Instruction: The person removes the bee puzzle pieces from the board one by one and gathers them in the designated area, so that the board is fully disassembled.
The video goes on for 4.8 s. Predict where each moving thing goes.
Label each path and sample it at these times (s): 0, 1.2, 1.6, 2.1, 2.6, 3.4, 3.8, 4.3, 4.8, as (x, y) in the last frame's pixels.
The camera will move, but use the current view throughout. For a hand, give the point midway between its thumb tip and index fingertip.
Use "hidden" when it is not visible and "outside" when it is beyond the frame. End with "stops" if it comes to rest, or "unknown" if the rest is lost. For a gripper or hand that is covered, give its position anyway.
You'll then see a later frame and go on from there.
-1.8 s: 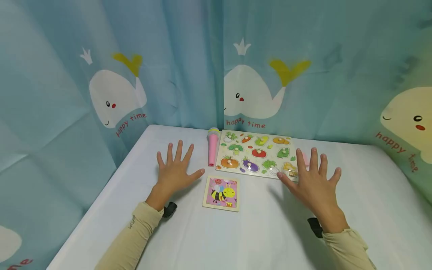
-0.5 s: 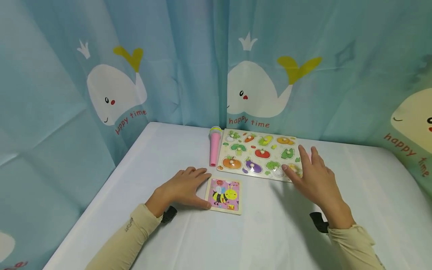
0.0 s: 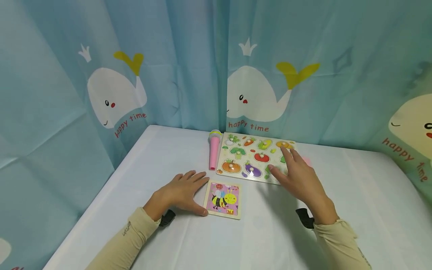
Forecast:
right hand: (283, 157) (243, 165) (231, 177) (222, 187) (222, 191) (220, 191) (220, 188) (225, 182) (228, 179)

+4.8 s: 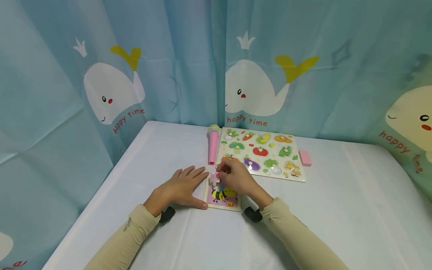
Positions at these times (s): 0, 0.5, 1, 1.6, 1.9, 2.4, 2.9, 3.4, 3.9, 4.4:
pink jigsaw corner piece: (215, 178) (230, 173) (252, 172) (272, 169) (285, 170) (302, 171) (316, 174) (323, 177) stops
right hand: (227, 174) (244, 169) (265, 168) (285, 165) (298, 166) (315, 167) (329, 169) (338, 173) stops

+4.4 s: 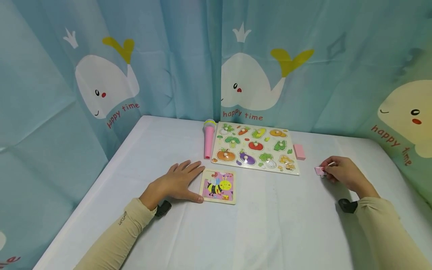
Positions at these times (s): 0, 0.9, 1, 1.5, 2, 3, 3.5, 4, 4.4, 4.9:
right hand: (332, 169) (317, 155) (312, 153) (284, 153) (261, 159) (227, 173) (222, 177) stops

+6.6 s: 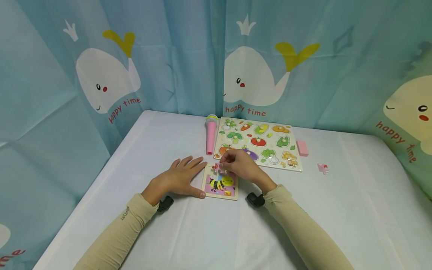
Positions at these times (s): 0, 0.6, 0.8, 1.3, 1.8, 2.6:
pink jigsaw piece with red and blue marks: (219, 168) (228, 165) (233, 165) (245, 162) (266, 158) (299, 150)
right hand: (229, 166) (240, 163) (244, 163) (257, 162) (277, 157) (311, 149)

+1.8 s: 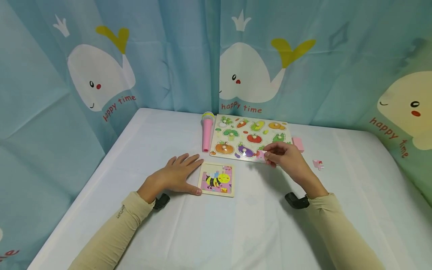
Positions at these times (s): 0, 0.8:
pink jigsaw piece with red and blue marks: (262, 155) (294, 147)
right hand: (272, 154) (306, 146)

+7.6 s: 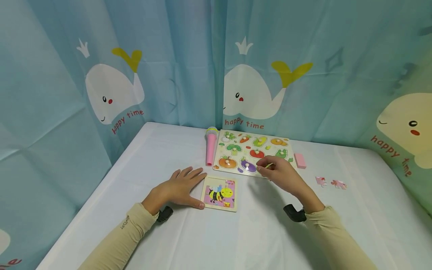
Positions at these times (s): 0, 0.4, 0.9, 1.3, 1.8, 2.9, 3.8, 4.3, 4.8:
pink jigsaw piece with yellow tab: (230, 184) (230, 184) (230, 184) (230, 184) (230, 184) (231, 182) (236, 178) (253, 170) (271, 166)
right hand: (265, 168) (250, 172) (237, 182) (234, 187) (234, 188) (238, 180) (247, 175) (263, 167) (282, 164)

